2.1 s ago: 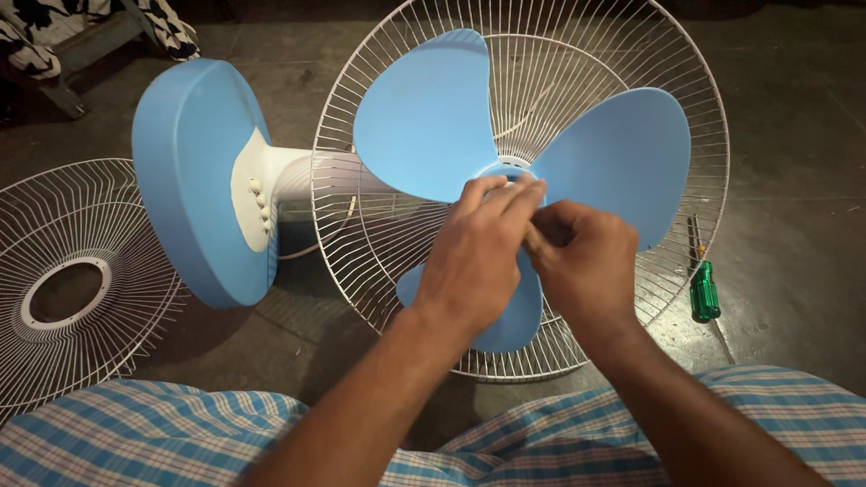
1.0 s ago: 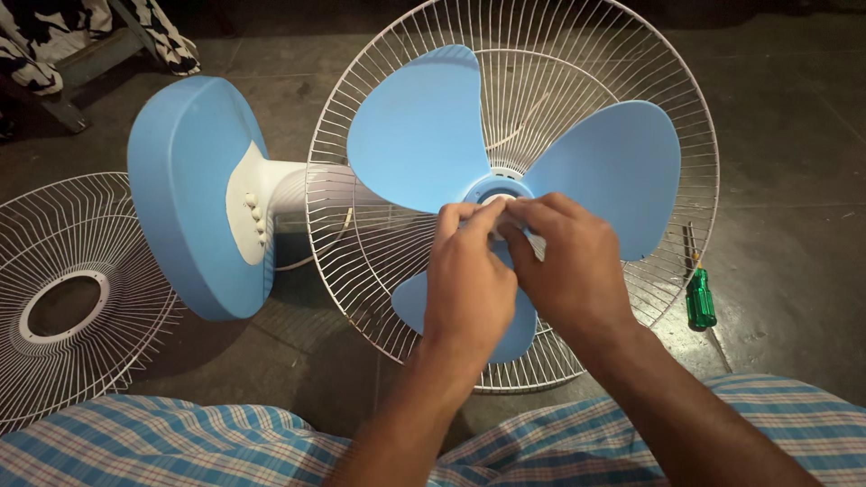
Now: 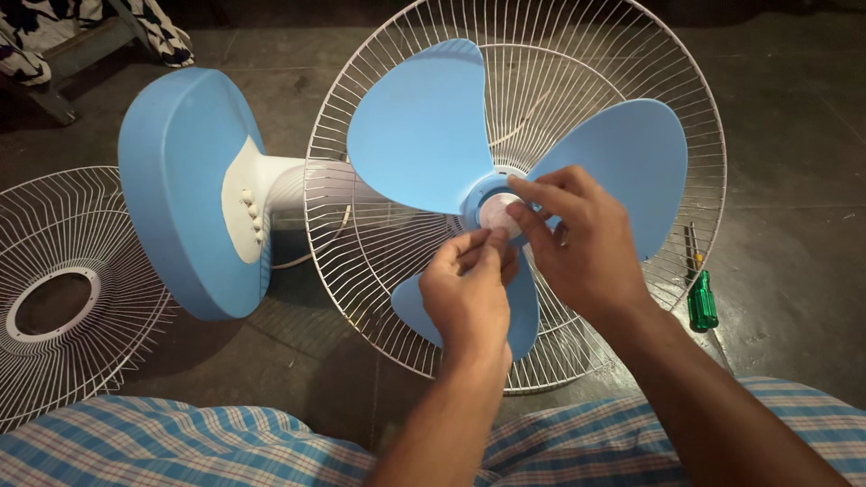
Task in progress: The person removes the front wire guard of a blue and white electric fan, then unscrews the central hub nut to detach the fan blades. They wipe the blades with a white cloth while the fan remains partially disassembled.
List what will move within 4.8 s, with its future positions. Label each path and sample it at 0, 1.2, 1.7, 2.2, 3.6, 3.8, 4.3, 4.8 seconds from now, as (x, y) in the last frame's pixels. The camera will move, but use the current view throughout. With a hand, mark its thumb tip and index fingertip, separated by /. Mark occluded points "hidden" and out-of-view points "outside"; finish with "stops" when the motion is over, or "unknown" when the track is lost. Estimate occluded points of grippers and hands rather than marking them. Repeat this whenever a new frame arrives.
left hand: (499, 231)/(498, 230) (468, 220)/(450, 212) (489, 230)/(465, 219) (504, 216)/(500, 198) (497, 225)/(490, 200) (495, 216)/(501, 193) (501, 217)/(514, 191) (498, 205)/(487, 176)
right hand: (514, 212)/(509, 185) (523, 215)/(539, 198) (514, 222)/(510, 196) (519, 231)/(526, 224) (518, 221)/(525, 212) (518, 226)/(530, 221) (511, 244)/(520, 236) (511, 226)/(510, 199)

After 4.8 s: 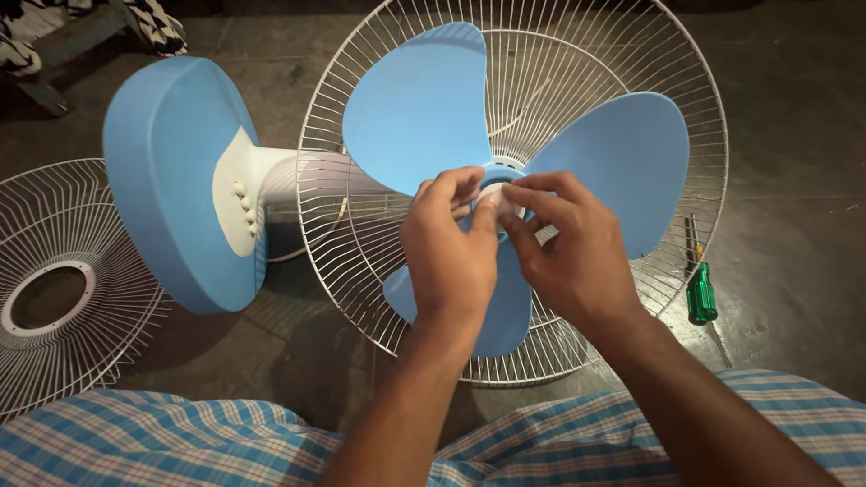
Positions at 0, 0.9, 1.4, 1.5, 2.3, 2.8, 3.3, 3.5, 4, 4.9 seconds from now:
white plastic hub nut: (497, 200) (512, 196) (493, 204) (495, 203) (498, 205) (498, 202) (500, 196) (500, 195) (506, 188) (476, 199)
left hand: (492, 195)/(481, 165) (502, 193)/(507, 179) (476, 229)/(478, 235) (480, 226)/(486, 225) (492, 200)/(478, 196) (481, 204)/(475, 187) (494, 208)/(488, 197) (499, 199)/(489, 182) (496, 191)/(492, 170) (460, 222)/(442, 186)
right hand: (505, 216)/(505, 189) (509, 220)/(522, 222) (500, 211)/(509, 181) (500, 208)/(504, 180) (504, 214)/(516, 215) (501, 228)/(521, 230) (506, 212)/(517, 187) (506, 209)/(521, 199) (512, 203)/(507, 200) (535, 190)/(487, 206)

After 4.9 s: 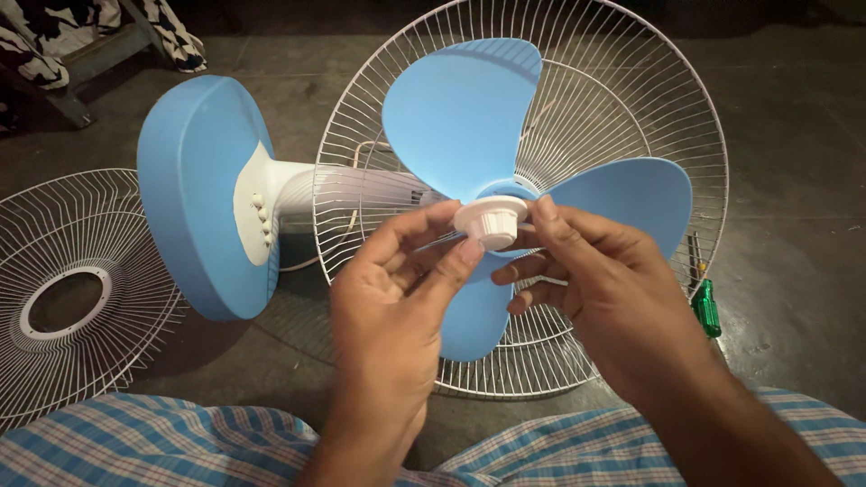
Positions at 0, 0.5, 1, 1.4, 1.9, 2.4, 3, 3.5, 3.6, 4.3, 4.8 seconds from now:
white plastic hub nut: (491, 222) (485, 241) (485, 252) (521, 261) (601, 228) (733, 205) (826, 246) (846, 281) (846, 289) (838, 331) (832, 322)
left hand: (476, 245)/(458, 208) (446, 252)/(452, 235) (437, 252)/(473, 247) (495, 269)/(501, 236) (609, 236)/(581, 198) (745, 208)/(724, 189) (835, 249)/(821, 239) outside outside outside/(854, 328) (865, 329)/(824, 296)
right hand: (549, 214)/(502, 228) (527, 254)/(513, 199) (523, 282)/(525, 198) (576, 274)/(574, 206) (643, 264)/(635, 206) (791, 233)/(788, 184) outside outside outside outside outside

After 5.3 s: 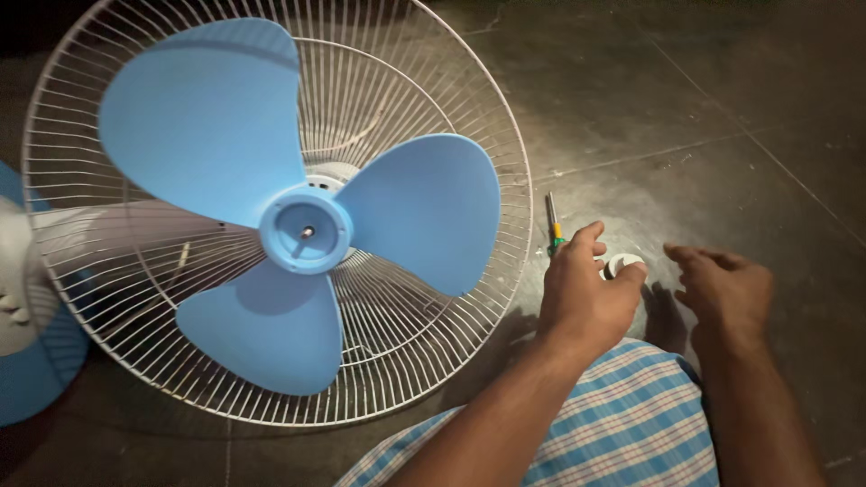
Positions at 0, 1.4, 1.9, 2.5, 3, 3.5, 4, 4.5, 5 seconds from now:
blue three-blade fan propeller: (306, 230) (306, 230) (306, 230) (306, 242) (299, 241) (297, 242) (293, 243) (283, 244) (278, 247)
left hand: (642, 268)/(596, 226) (346, 265)/(315, 222) (272, 277)/(234, 244) (294, 261)/(242, 248) (289, 250)/(267, 253) (294, 252)/(271, 259) (299, 249)/(280, 252) (299, 248)/(282, 243) (303, 251)/(290, 256)
right hand: (676, 247)/(678, 251) (491, 213)/(519, 180) (389, 242)/(413, 190) (319, 246)/(342, 168) (299, 244)/(307, 205) (303, 255)/(309, 210) (305, 256)/(312, 210) (314, 254)/(313, 210) (311, 251)/(312, 207)

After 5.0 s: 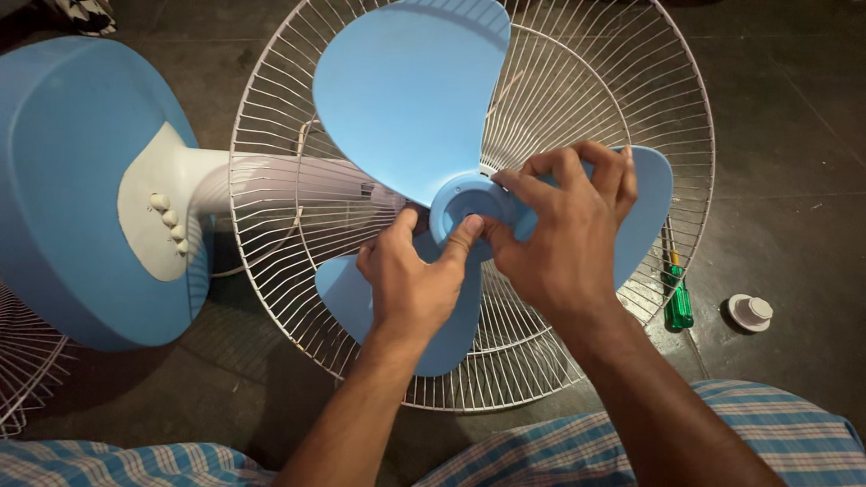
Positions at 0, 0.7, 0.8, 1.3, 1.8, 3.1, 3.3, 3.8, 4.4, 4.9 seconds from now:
blue and white fan body with rear guard: (319, 187) (319, 187) (319, 187) (319, 187) (319, 187) (298, 199) (298, 201) (281, 221) stops
left hand: (480, 224)/(452, 227) (481, 219)/(443, 213) (484, 217)/(444, 212) (359, 242)/(323, 218) (277, 280)/(223, 260) (283, 287)/(61, 258) (283, 278)/(68, 242) (285, 275)/(89, 250) (394, 300)/(300, 234) (389, 296)/(307, 240)
right hand: (484, 225)/(497, 181) (487, 221)/(501, 173) (487, 220)/(501, 172) (495, 212)/(524, 164) (571, 233)/(723, 200) (536, 271)/(701, 193) (541, 276)/(702, 191) (555, 258)/(701, 188) (561, 253)/(649, 193) (576, 253)/(645, 219)

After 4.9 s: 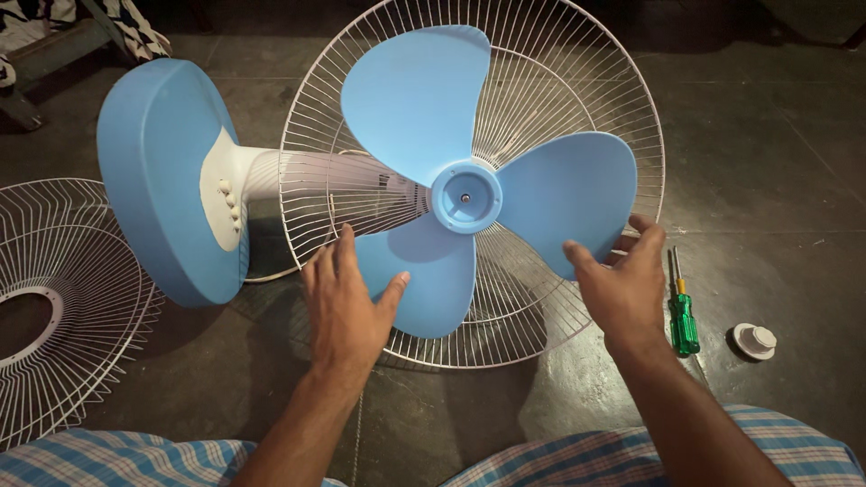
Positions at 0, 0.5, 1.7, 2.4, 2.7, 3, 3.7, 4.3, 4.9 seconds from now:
blue three-blade fan propeller: (465, 198) (464, 197) (466, 197) (465, 201) (464, 204) (460, 214) (411, 358) (418, 379) (416, 372)
left hand: (406, 281)/(340, 228) (360, 268)/(344, 232) (469, 203)/(446, 187) (466, 207)/(448, 196) (465, 210)/(442, 206) (454, 216)/(433, 207) (411, 348)/(411, 321) (427, 349)/(430, 325) (432, 351)/(432, 329)
right hand: (571, 246)/(632, 220) (603, 240)/(610, 226) (605, 239)/(613, 224) (612, 230)/(620, 213) (619, 225)/(630, 204) (618, 221)/(629, 193) (607, 294)/(634, 249) (808, 357)/(826, 304) (795, 297)/(791, 245)

